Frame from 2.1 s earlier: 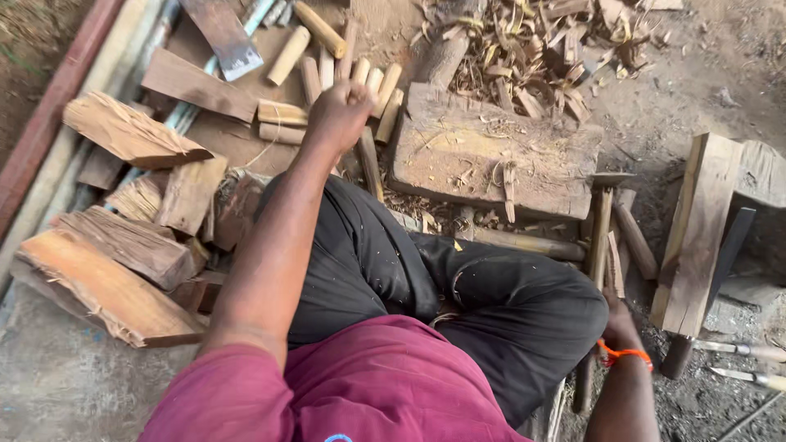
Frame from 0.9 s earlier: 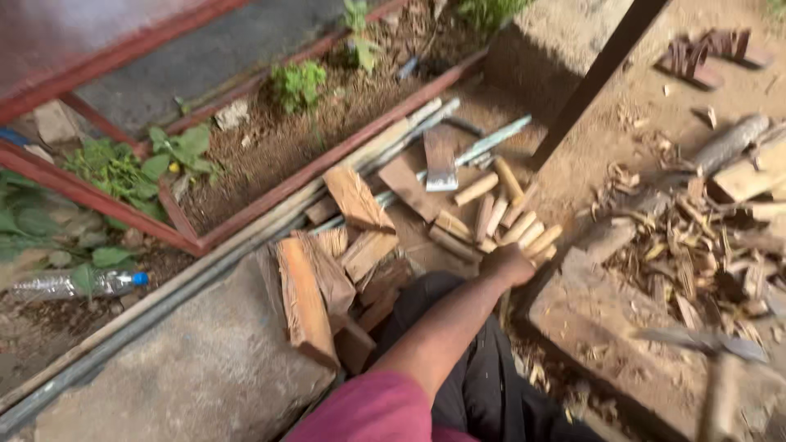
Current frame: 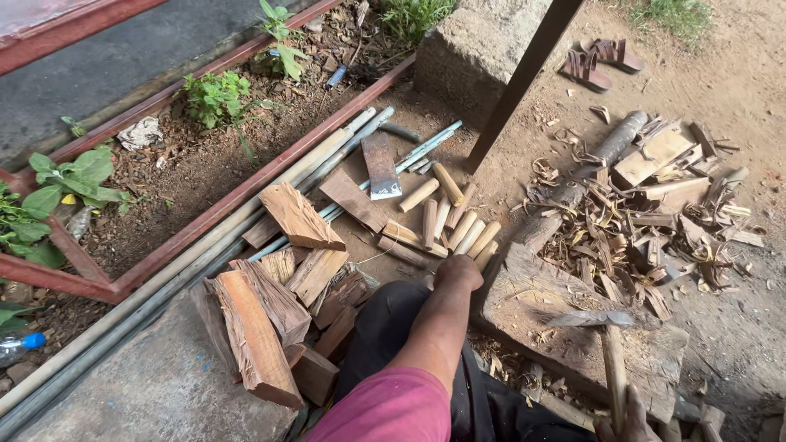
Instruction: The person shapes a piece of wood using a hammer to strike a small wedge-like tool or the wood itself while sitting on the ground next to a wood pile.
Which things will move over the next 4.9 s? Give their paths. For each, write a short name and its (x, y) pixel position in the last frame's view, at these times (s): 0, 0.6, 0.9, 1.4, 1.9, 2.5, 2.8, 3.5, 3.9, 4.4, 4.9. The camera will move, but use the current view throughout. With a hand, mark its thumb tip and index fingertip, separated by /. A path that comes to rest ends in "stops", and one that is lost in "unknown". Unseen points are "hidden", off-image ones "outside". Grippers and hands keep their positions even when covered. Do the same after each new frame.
left hand: (473, 278)/(464, 271) (464, 218)/(496, 227) (466, 212)/(474, 206) (474, 218)/(471, 214) (467, 213)/(474, 214) (472, 217)/(473, 213) (465, 212)/(473, 214) (452, 209)/(475, 212) (452, 209)/(476, 212) (456, 209)/(477, 212) (451, 203)/(478, 213)
right hand: (592, 409)/(634, 369) (597, 417)/(638, 391) (598, 413)/(636, 386) stops

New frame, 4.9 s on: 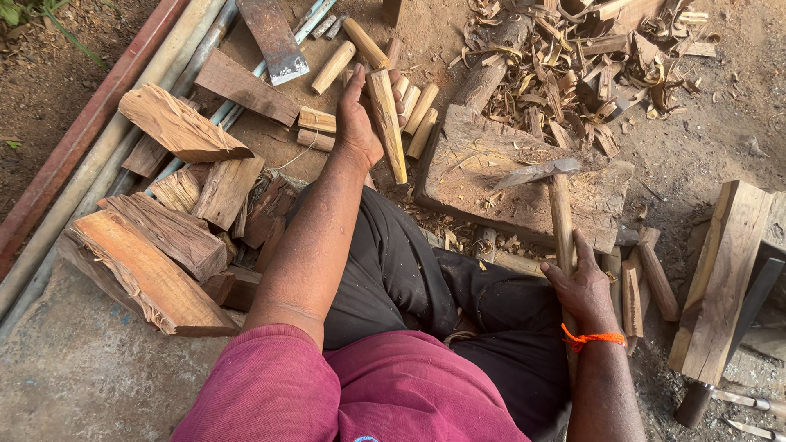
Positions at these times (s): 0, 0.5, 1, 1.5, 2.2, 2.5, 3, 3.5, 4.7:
tapered faceted wooden stick: (388, 126) (390, 124) (389, 136) (391, 135) (390, 143) (390, 141) (401, 136) stops
left hand: (355, 66)/(396, 74) (357, 61)/(397, 74) (367, 74)/(397, 91) (374, 75)/(403, 94) (377, 81)/(404, 101) (379, 80)/(403, 100) (390, 77)/(417, 98) stops
right hand: (542, 265)/(580, 232) (541, 262)/(579, 228) (567, 232)/(613, 217) (560, 232)/(604, 221) (564, 231)/(601, 229) (570, 230)/(606, 220) (480, 242)/(474, 229) (430, 240)/(447, 248) (544, 262)/(570, 238)

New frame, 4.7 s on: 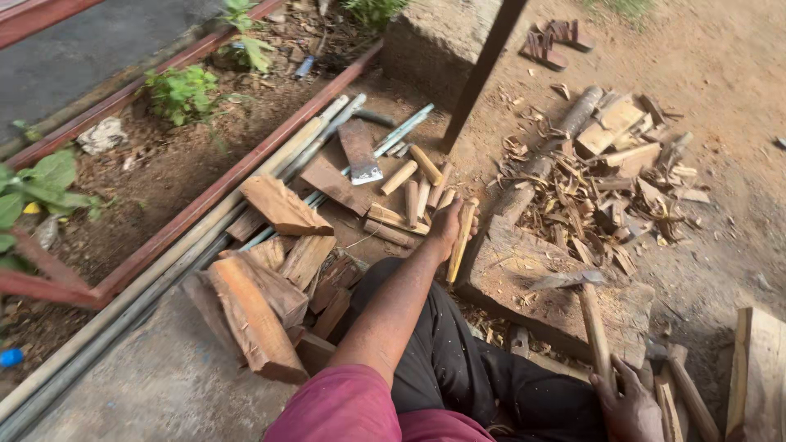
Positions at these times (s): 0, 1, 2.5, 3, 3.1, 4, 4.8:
tapered faceted wooden stick: (461, 242) (463, 249) (461, 254) (460, 253) (460, 252) (459, 251) (352, 210)
left hand: (459, 194)/(477, 211) (466, 201)/(483, 221) (472, 210)/(484, 233) (470, 207)/(482, 228) (469, 206)/(481, 228) (475, 204)/(476, 214) (280, 176)/(323, 180)
right hand: (594, 374)/(618, 352) (494, 409)/(492, 361) (581, 347)/(609, 332) (577, 334)/(594, 324) (577, 331)/(591, 321) (578, 332)/(594, 323) (588, 330)/(596, 317)

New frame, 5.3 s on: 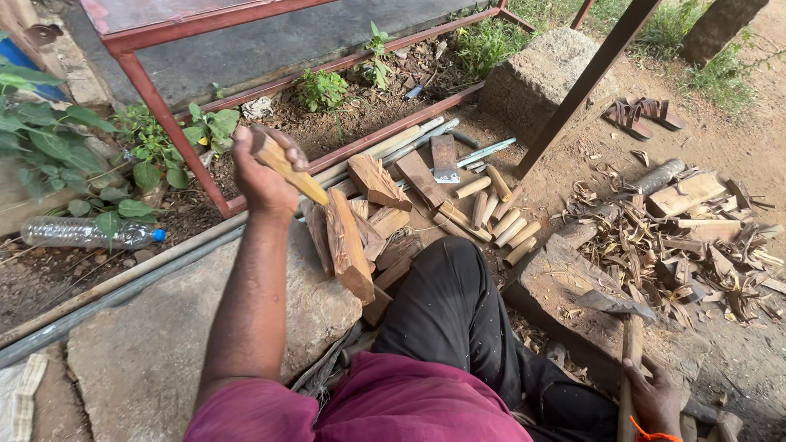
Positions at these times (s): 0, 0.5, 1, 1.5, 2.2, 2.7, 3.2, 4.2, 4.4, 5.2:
tapered faceted wooden stick: (289, 169) (242, 236) (248, 236) (245, 239) (248, 241) (342, 177) (386, 169) (397, 178) (389, 188) (393, 193)
left hand: (242, 132)/(279, 146) (201, 205)/(228, 211) (210, 198)/(239, 207) (210, 201)/(239, 210) (230, 204)/(237, 207) (312, 138)/(345, 135) (371, 142)/(377, 130) (393, 155)/(388, 138) (395, 158)/(381, 137) (387, 155)/(383, 147)
right hand: (625, 356)/(640, 352) (620, 353)/(645, 350) (613, 354)/(643, 350) (616, 357)/(647, 352) (612, 369)/(639, 361) (621, 369)/(648, 361) (614, 371)/(639, 361) (617, 373)/(642, 363) stops

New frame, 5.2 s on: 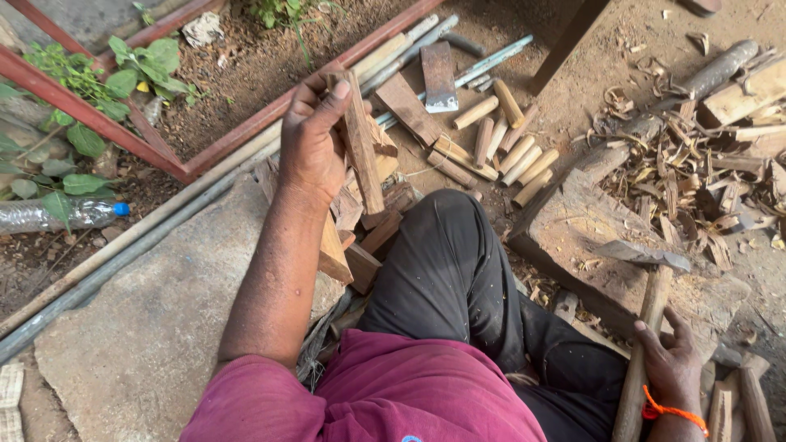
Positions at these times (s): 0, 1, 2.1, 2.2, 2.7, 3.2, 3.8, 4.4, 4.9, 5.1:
adze hammer with long wooden handle: (650, 319) (645, 317) (651, 316) (655, 315) (653, 313) (645, 326) (623, 296) (668, 254) (660, 269) (661, 282)
tapered faceted wooden stick: (360, 141) (362, 161) (369, 121) (361, 125) (362, 128) (544, 199) (591, 227) (587, 228) (584, 230) (590, 242)
left hand: (344, 88)/(340, 75) (320, 97)/(366, 102) (369, 56)/(373, 81) (366, 61)/(368, 87) (366, 73)/(371, 93) (556, 157)/(563, 176) (604, 189)/(617, 214) (610, 207)/(609, 217) (606, 211)/(608, 221) (588, 214)/(586, 224)
right hand: (639, 325)/(667, 310) (634, 321)/(665, 309) (642, 319)/(670, 305) (645, 320)/(672, 305) (640, 316)/(668, 302) (616, 348)/(652, 308) (600, 316)/(641, 271) (635, 288)/(704, 244) (629, 298)/(686, 254) (625, 298)/(677, 252)

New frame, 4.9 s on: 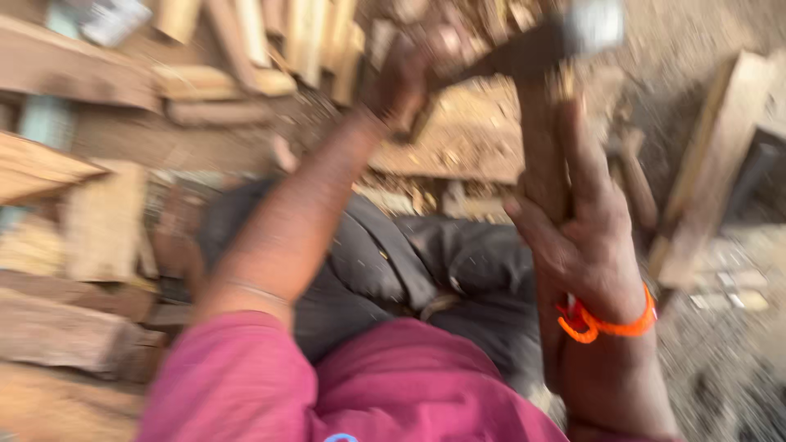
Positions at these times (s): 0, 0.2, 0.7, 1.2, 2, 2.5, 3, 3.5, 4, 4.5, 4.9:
adze hammer with long wooden handle: (545, 153) (553, 182) (533, 161) (531, 155) (539, 178) (533, 187) (555, 180) (528, 189) (522, 156) (528, 153) (526, 150)
tapered faceted wooden stick: (427, 92) (444, 98) (428, 99) (418, 94) (435, 119) (432, 123) (431, 115) (433, 110) (431, 114) (434, 111) (435, 108)
left hand: (444, 48)/(452, 58) (423, 60)/(428, 70) (454, 46)/(459, 63) (436, 51)/(450, 46) (445, 59)/(458, 54) (443, 70)/(455, 91) (446, 63)/(454, 87) (442, 54)/(455, 68) (450, 56)/(468, 65) (453, 54)/(465, 77) (452, 48)/(470, 56)
right hand: (518, 211)/(577, 117) (513, 213)/(566, 131) (504, 207)/(563, 123) (507, 201)/(548, 126) (513, 215)/(563, 130) (511, 229)/(569, 133) (518, 227)/(598, 124) (471, 179)/(501, 85) (470, 133)/(503, 48) (480, 133)/(515, 48) (483, 130)/(517, 47)

